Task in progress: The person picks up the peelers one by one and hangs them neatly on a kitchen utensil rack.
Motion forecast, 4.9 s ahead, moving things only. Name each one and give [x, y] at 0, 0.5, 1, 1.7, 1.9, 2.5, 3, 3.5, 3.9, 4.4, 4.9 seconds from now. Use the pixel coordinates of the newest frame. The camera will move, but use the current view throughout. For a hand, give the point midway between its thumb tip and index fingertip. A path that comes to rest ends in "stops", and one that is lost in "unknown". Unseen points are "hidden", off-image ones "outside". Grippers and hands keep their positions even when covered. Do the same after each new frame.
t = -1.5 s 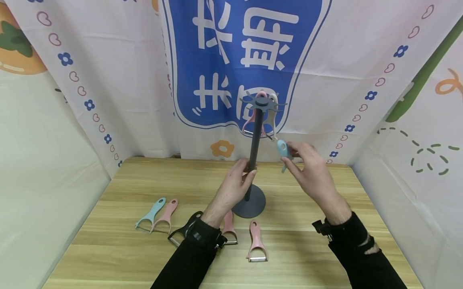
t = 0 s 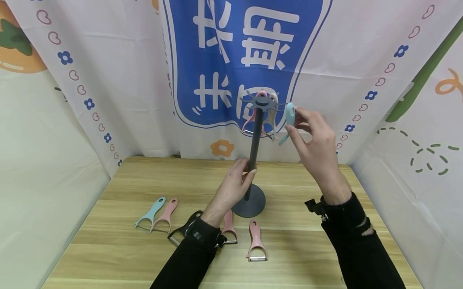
right hand: [284, 119] [284, 112] [279, 113] [278, 117] [277, 118] [278, 128] [277, 140] [273, 152] [268, 161] [262, 174] [256, 188]

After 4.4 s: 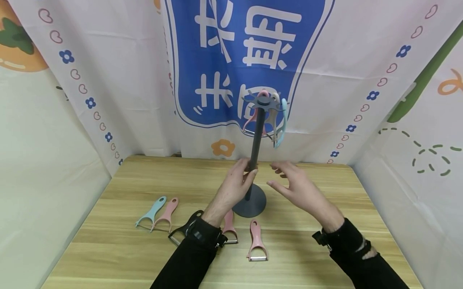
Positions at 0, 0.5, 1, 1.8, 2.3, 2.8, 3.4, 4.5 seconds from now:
pink peeler: [257, 240] [257, 240] [257, 240] [257, 240] [257, 240] [261, 238] [263, 230] [269, 205]
right hand: [263, 173] [257, 188] [252, 201] [250, 221] [250, 232] [252, 231] [255, 227] [262, 202]

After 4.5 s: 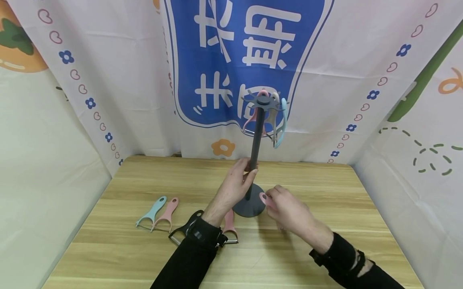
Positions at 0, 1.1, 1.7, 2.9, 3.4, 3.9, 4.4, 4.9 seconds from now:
pink peeler: [269, 205] [276, 181] [281, 170] [286, 145] [287, 130] [284, 124] [279, 126] [277, 128]
right hand: [262, 202] [266, 176] [272, 167] [282, 140] [283, 125] [279, 118] [274, 121] [274, 127]

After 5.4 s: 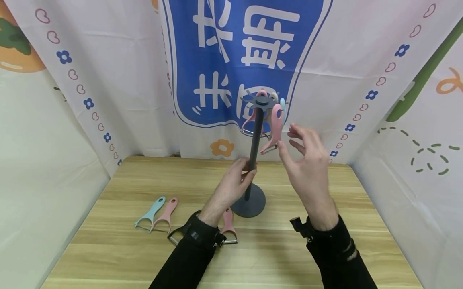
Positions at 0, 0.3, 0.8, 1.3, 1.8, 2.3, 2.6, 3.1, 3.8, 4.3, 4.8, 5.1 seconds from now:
dark gray utensil rack: [254, 153] [254, 152] [254, 152] [254, 152] [254, 152] [256, 152] [261, 150] [279, 147] stops
left hand: [250, 167] [247, 165] [230, 156] [217, 151] [211, 149] [213, 150] unknown
right hand: [278, 135] [276, 140] [265, 148] [249, 160] [241, 167] [241, 170] [246, 168] [262, 165] stops

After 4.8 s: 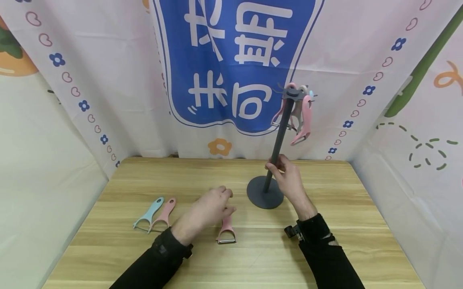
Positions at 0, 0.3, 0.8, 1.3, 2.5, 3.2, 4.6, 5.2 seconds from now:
pink peeler: [226, 226] [226, 226] [227, 225] [226, 223] [223, 206] [225, 178] [238, 146] [241, 136]
left hand: [226, 203] [222, 207] [220, 212] [220, 213] [220, 202] [223, 173] [234, 139] [235, 128]

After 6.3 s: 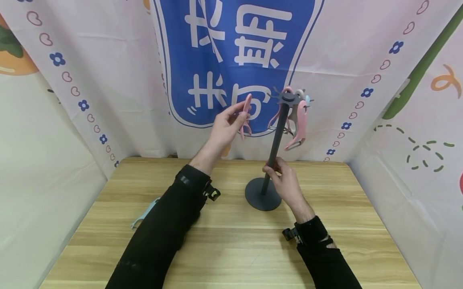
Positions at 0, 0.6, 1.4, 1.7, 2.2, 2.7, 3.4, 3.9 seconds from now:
pink peeler: [246, 115] [252, 108] [264, 103] [266, 103] [270, 105] stops
left hand: [241, 108] [248, 100] [260, 94] [262, 95] [264, 100] [263, 104] [249, 112] [239, 124]

